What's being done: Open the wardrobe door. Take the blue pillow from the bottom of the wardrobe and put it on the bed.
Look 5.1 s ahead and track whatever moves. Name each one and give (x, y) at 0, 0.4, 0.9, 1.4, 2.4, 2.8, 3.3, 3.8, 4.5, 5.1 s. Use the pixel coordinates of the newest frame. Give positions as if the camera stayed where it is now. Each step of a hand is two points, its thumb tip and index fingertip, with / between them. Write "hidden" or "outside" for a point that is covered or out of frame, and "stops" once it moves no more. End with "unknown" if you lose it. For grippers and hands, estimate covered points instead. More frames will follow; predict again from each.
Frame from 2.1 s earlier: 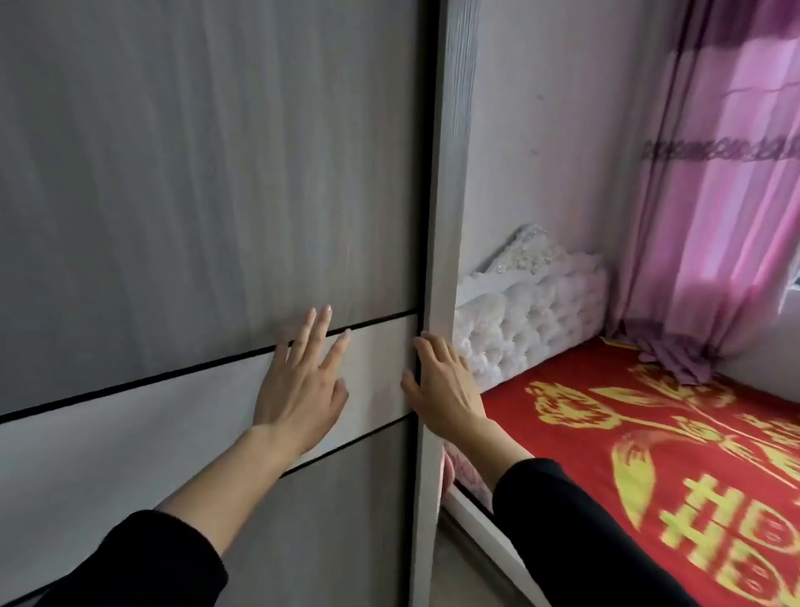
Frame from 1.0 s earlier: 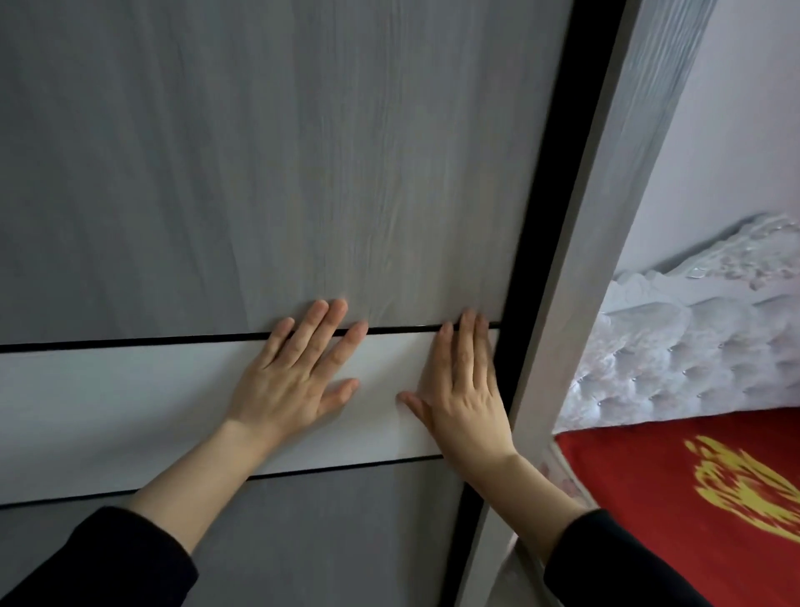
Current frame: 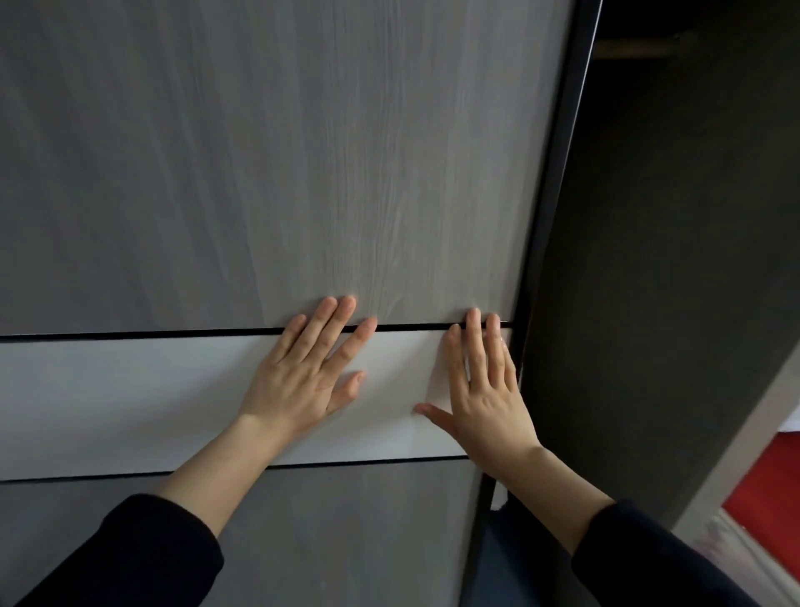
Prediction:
gray sliding wardrobe door with white band: (250, 275) (118, 278) outside outside (84, 336) (84, 336) hidden hidden hidden hidden
blue pillow: (510, 569) (510, 569) (510, 569) (510, 569) (510, 569) (510, 569) (510, 569) (407, 572) (403, 590) outside
left hand: (363, 364)/(369, 313) (231, 369)/(228, 319) (62, 387)/(33, 326) outside (270, 602)/(289, 555) outside/(399, 595) (395, 561)/(390, 545) (389, 529)/(383, 507) (378, 539)/(377, 542) (384, 576)/(381, 583)
right hand: (420, 401)/(458, 321) (299, 405)/(327, 324) (159, 420)/(169, 340) (35, 425)/(36, 342) outside/(343, 555) outside/(452, 604) (443, 574)/(452, 551) (439, 536)/(453, 511) (466, 559)/(463, 550) outside

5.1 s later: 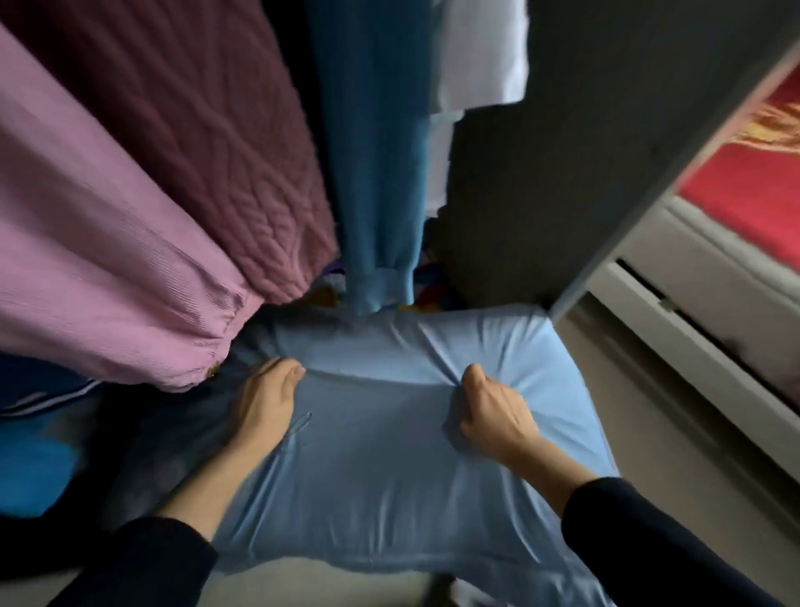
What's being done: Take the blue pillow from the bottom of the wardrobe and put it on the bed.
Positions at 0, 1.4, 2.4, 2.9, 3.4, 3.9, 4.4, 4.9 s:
blue pillow: (375, 438) outside (749, 120) (708, 150) (737, 122) outside (788, 86) (790, 84)
left hand: (296, 369)/(295, 379) outside outside/(791, 61) (730, 82)/(700, 68) (753, 35)/(754, 36) outside (794, 61)/outside (789, 56)/(793, 38)
right hand: (458, 408)/(474, 392) outside outside (789, 100)/outside outside outside outside outside

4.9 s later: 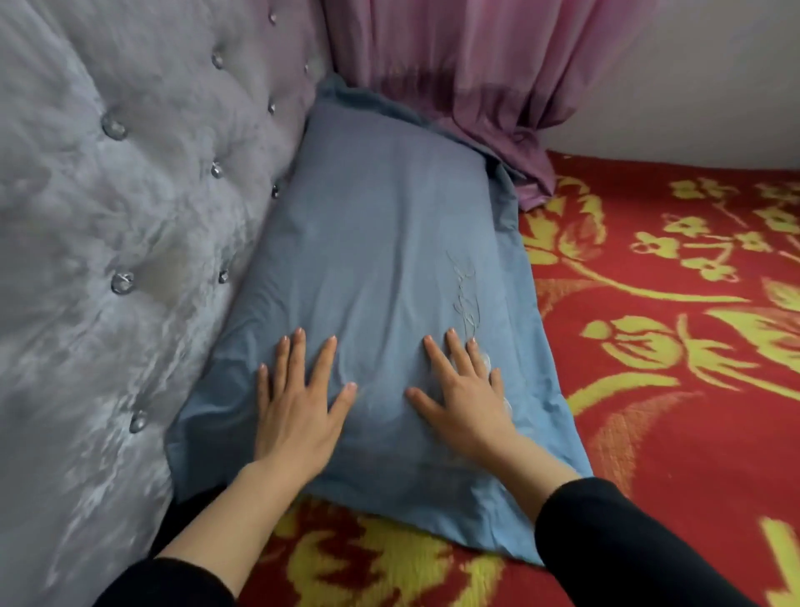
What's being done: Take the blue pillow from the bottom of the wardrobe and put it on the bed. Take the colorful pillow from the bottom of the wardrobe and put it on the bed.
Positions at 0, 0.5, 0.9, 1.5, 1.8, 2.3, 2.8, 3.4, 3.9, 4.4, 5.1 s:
blue pillow: (388, 300) (402, 279) stops
left hand: (352, 381)/(328, 331) outside/(289, 546) unknown
right hand: (408, 387)/(428, 333) outside/(427, 532) unknown

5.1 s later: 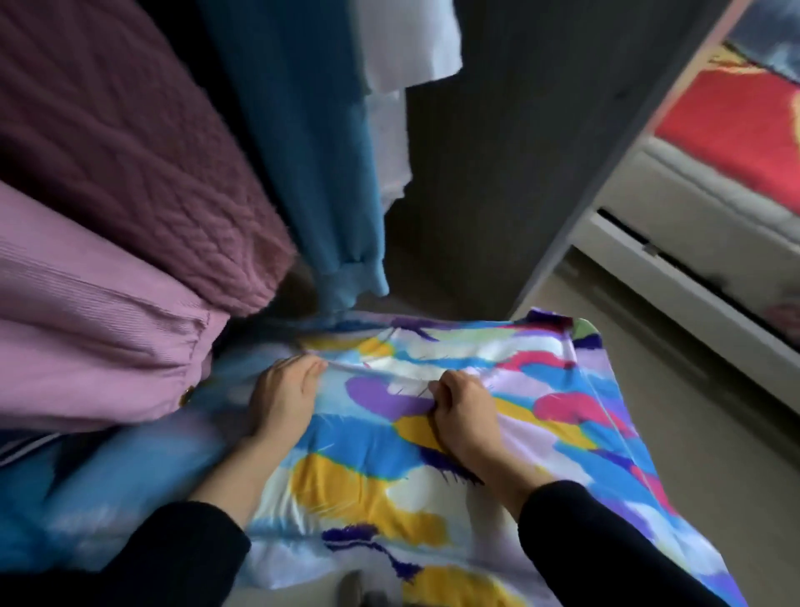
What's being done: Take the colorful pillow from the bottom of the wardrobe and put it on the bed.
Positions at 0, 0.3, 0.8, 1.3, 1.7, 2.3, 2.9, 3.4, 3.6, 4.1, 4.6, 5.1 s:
colorful patterned pillow: (375, 444) (629, 535) outside outside outside outside (693, 48) (698, 16) (678, 41) (672, 51) stops
left hand: (317, 362)/(320, 371) (481, 402)/(479, 405) outside outside outside (711, 6)/(704, 16) (664, 38)/(645, 15) (669, 0)/outside (632, 24)/(623, 2) (662, 10)/outside outside outside/(792, 85)
right hand: (438, 382)/(444, 401) (682, 424)/(704, 448) outside outside outside (758, 9)/(750, 21) (739, 66)/(779, 83) (733, 40)/(776, 46) (714, 63)/(752, 65) (731, 27)/(754, 11) outside outside

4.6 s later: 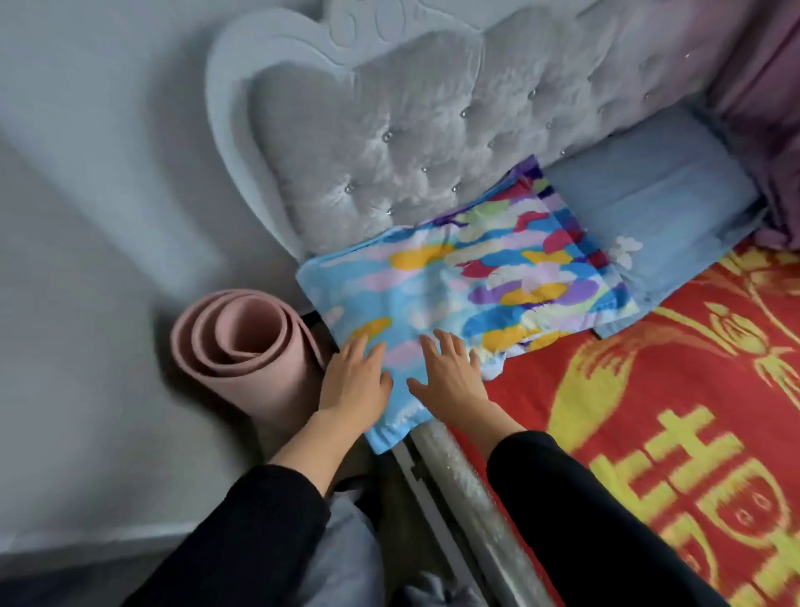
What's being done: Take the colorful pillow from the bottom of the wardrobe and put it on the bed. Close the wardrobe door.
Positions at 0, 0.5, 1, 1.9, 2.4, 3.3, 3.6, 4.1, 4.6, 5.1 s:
left hand: (387, 367)/(385, 332) outside unknown
right hand: (408, 377)/(424, 332) outside outside unknown

